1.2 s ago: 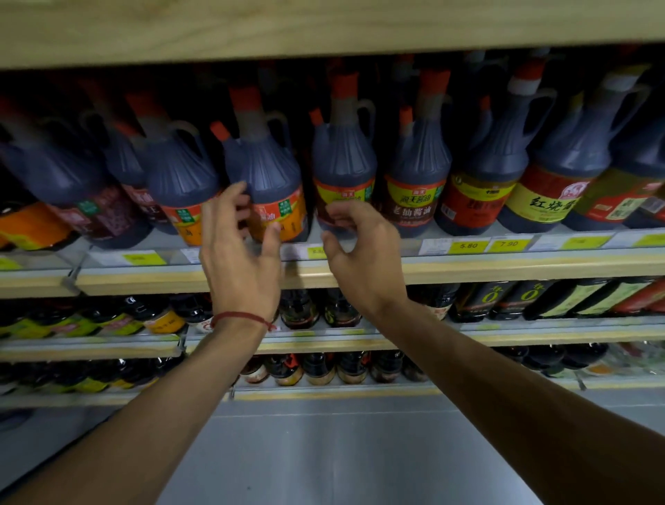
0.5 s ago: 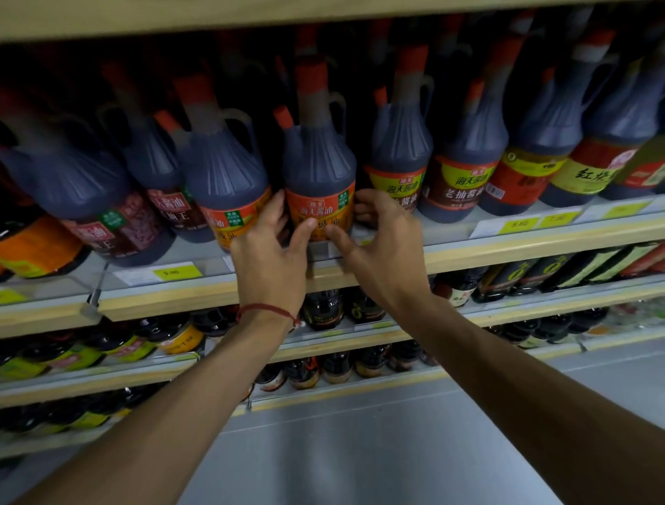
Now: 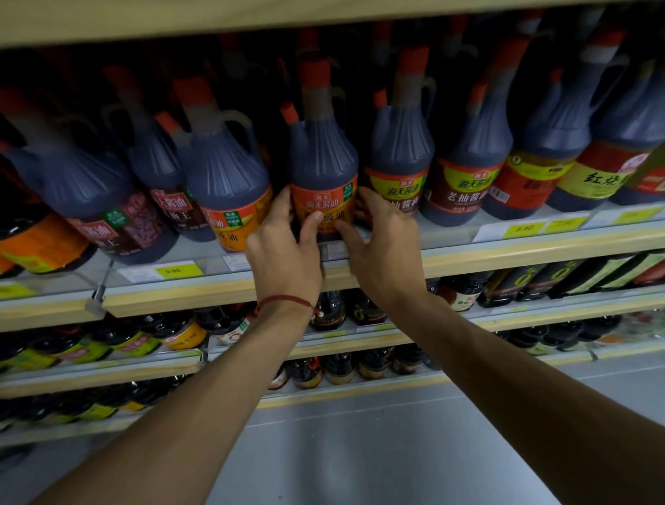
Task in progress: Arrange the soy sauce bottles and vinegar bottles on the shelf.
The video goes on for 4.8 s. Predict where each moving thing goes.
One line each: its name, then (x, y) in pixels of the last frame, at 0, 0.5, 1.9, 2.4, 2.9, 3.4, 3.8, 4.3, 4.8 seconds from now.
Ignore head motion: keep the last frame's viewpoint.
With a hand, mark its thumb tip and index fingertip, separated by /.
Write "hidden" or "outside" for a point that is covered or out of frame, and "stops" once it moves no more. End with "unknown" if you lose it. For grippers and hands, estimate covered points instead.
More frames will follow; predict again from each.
soy sauce jug with maroon label: (88, 193) (88, 193) (73, 188) (91, 181) (66, 181) (59, 185) outside stops
soy sauce jug with dark maroon label: (163, 167) (163, 167) (163, 167) (163, 167) (163, 167) (163, 167) (163, 167) (180, 162) (177, 167)
left hand: (318, 211)/(293, 180) (243, 231)/(209, 199) (142, 237)/(92, 218) (139, 222)/(65, 187) (118, 226)/(32, 188) (115, 229)/(31, 196) (131, 206)/(102, 158) (137, 145)/(120, 109) (110, 126)/(112, 118)
right hand: (336, 220)/(351, 192) (307, 242)/(311, 217) (218, 254)/(215, 226) (163, 244)/(182, 202) (169, 245)/(195, 198) (173, 247)/(201, 196) (182, 236)/(195, 201) (180, 227)/(187, 192) (156, 223)/(194, 189)

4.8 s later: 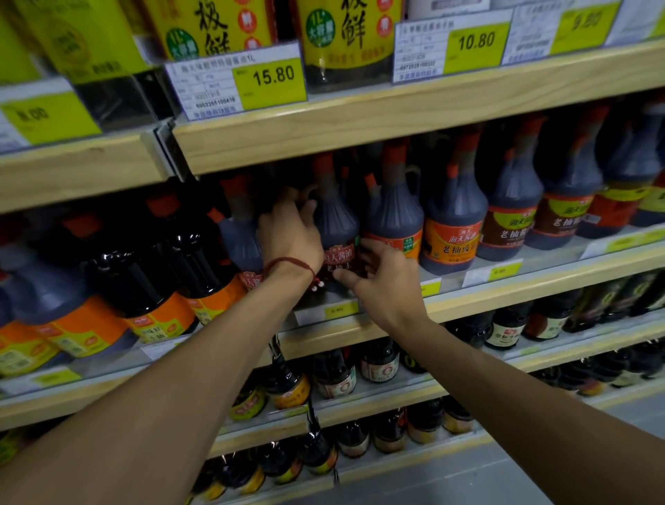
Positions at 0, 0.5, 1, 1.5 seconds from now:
left hand: (304, 200)/(295, 196) (315, 202)/(306, 206) (314, 248)/(304, 225) (312, 277)/(302, 225)
right hand: (335, 270)/(354, 242) (335, 270)/(359, 243) (339, 270)/(359, 244) (352, 277)/(364, 247)

